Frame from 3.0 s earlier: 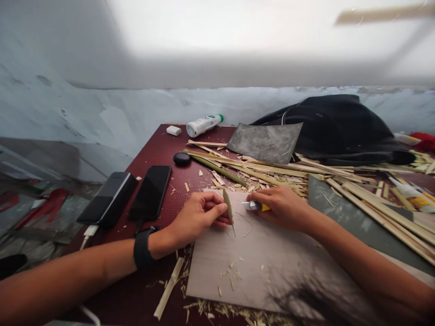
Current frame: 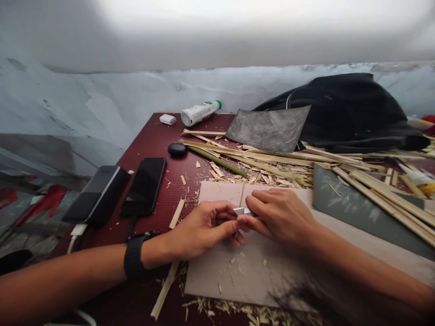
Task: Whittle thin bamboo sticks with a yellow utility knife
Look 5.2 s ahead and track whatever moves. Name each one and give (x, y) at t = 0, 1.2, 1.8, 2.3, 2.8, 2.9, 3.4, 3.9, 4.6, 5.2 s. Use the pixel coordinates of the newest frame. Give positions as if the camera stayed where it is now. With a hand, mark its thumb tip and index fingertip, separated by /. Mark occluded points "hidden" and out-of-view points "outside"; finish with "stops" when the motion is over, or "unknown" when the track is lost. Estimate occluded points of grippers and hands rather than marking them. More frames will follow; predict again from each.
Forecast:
yellow utility knife: (257, 211) (261, 203) (257, 212) (260, 206) (264, 199) (263, 199) (267, 191) (262, 192) (282, 169) (272, 183)
left hand: (245, 225)/(247, 227) (243, 223)/(243, 211) (245, 228)/(245, 222) (244, 222)/(244, 217) (245, 223)/(243, 217) (245, 222)/(242, 216) (245, 225)/(241, 219) (245, 225)/(244, 218) (248, 230)/(241, 225) (246, 227)/(237, 219)
right hand: (240, 218)/(255, 214) (246, 210)/(260, 207) (241, 219)/(254, 214) (242, 213)/(257, 209) (244, 206)/(261, 204) (244, 205)/(261, 203) (250, 198)/(265, 197) (245, 201)/(260, 198) (263, 172)/(277, 180) (256, 185)/(271, 191)

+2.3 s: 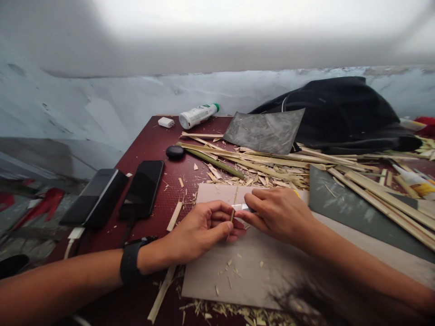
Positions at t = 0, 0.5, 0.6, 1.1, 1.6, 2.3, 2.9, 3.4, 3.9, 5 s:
small pointed green bamboo piece: (232, 215) (233, 213) (232, 213) (233, 214) (234, 215) (236, 216) (235, 216) (237, 217) (239, 221) (236, 222)
yellow utility knife: (257, 207) (260, 201) (260, 201) (263, 192) (259, 194) (277, 171) (268, 185) (263, 203) (271, 210) (257, 212)
left hand: (240, 224)/(240, 219) (241, 225)/(240, 219) (241, 224)/(239, 218) (241, 226)/(238, 221) (241, 227)/(240, 220) (244, 232)/(238, 227) (242, 229)/(233, 221) (243, 232)/(237, 224) (243, 235)/(240, 226) (240, 228)/(236, 232)
right hand: (239, 214)/(254, 210) (241, 208)/(257, 205) (241, 207)/(257, 204) (246, 200)/(262, 198) (241, 203)/(257, 199) (259, 174)/(273, 181) (252, 187)/(267, 193) (245, 207)/(246, 191) (255, 208)/(249, 202) (239, 231)/(255, 218)

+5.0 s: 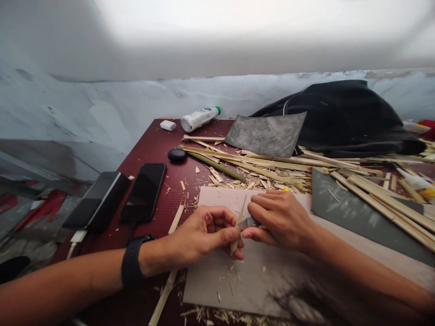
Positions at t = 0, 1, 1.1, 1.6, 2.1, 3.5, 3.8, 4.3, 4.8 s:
small pointed green bamboo piece: (239, 226) (237, 220) (238, 219) (238, 221) (238, 221) (235, 218) (234, 224) (236, 225) (238, 210)
yellow utility knife: (260, 216) (257, 218) (258, 218) (264, 214) (258, 215) (261, 205) (257, 207) (273, 182) (276, 204)
left hand: (242, 233)/(238, 237) (240, 227)/(236, 231) (240, 226)/(236, 231) (240, 226)/(235, 232) (240, 226)/(236, 230) (239, 221)/(233, 227) (239, 220)/(234, 228) (239, 226)/(236, 229) (234, 218)/(240, 215)
right hand: (241, 236)/(257, 222) (237, 236)/(254, 224) (236, 235)/(255, 224) (247, 227)/(262, 218) (239, 233)/(255, 222) (240, 217)/(257, 209) (236, 220)/(252, 211) (260, 185)/(271, 188) (263, 202)/(257, 202)

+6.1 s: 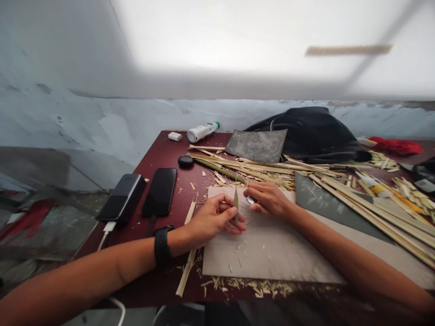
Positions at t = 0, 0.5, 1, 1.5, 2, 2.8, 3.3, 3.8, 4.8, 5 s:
yellow utility knife: (256, 201) (250, 201) (261, 179) (258, 188) (262, 223) (256, 206) (251, 192) (249, 199) (249, 200) (255, 183)
left hand: (243, 208)/(234, 209) (243, 208)/(237, 211) (244, 211)/(236, 213) (246, 215)/(235, 213) (240, 194)/(230, 204) (241, 209)/(236, 212) (237, 204)/(235, 208) (239, 196)/(234, 209) stops
right hand: (248, 210)/(246, 200) (240, 210)/(248, 203) (253, 180)/(259, 184) (252, 190)/(250, 186) (243, 221)/(246, 215) (247, 200)/(242, 198) (240, 197)/(247, 195) (238, 209)/(247, 205) (238, 208)/(248, 205) (247, 188)/(256, 190)

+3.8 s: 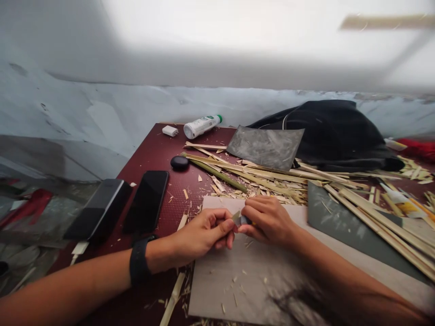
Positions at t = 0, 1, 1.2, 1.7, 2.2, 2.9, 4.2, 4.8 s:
small pointed green bamboo piece: (235, 217) (236, 218) (235, 222) (232, 219) (234, 219) (235, 223) (235, 221) (236, 227)
yellow utility knife: (252, 219) (252, 218) (260, 197) (256, 214) (255, 217) (253, 218) (267, 205) (254, 212)
left hand: (239, 221)/(232, 235) (237, 216)/(235, 233) (237, 218)/(235, 236) (236, 216)/(235, 226) (240, 218)/(232, 226) (240, 221)/(233, 228) (239, 222)/(244, 227) (241, 224)/(243, 235)
right hand: (237, 232)/(248, 224) (238, 230)/(250, 223) (250, 203)/(261, 205) (246, 223)/(255, 220) (241, 224)/(254, 220) (241, 229)/(253, 224) (254, 209)/(261, 208) (245, 216)/(256, 213)

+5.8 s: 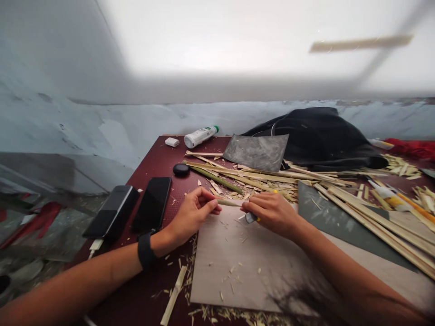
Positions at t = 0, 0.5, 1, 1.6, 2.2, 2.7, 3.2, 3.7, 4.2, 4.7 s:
small pointed green bamboo piece: (226, 202) (229, 202) (230, 201) (229, 201) (230, 199) (231, 200) (231, 200) (232, 201) (234, 207) (246, 225)
yellow utility knife: (257, 215) (260, 209) (267, 198) (267, 204) (269, 202) (268, 201) (269, 201) (269, 200) (268, 200) (261, 200)
left hand: (222, 200)/(215, 200) (218, 205)/(219, 203) (218, 206)/(217, 206) (219, 206)/(217, 206) (219, 204)/(218, 206) (220, 201)/(217, 209) (219, 201)/(217, 210) (223, 207)/(220, 209) (227, 218)/(224, 220) (234, 251)/(239, 241)
right hand: (250, 209)/(245, 212) (253, 204)/(248, 206) (264, 195)/(255, 195) (261, 202)/(252, 199) (264, 200)/(254, 198) (264, 200)/(256, 197) (263, 200)/(256, 198) (262, 199)/(256, 197) (261, 200)/(255, 197) (253, 201)/(251, 198)

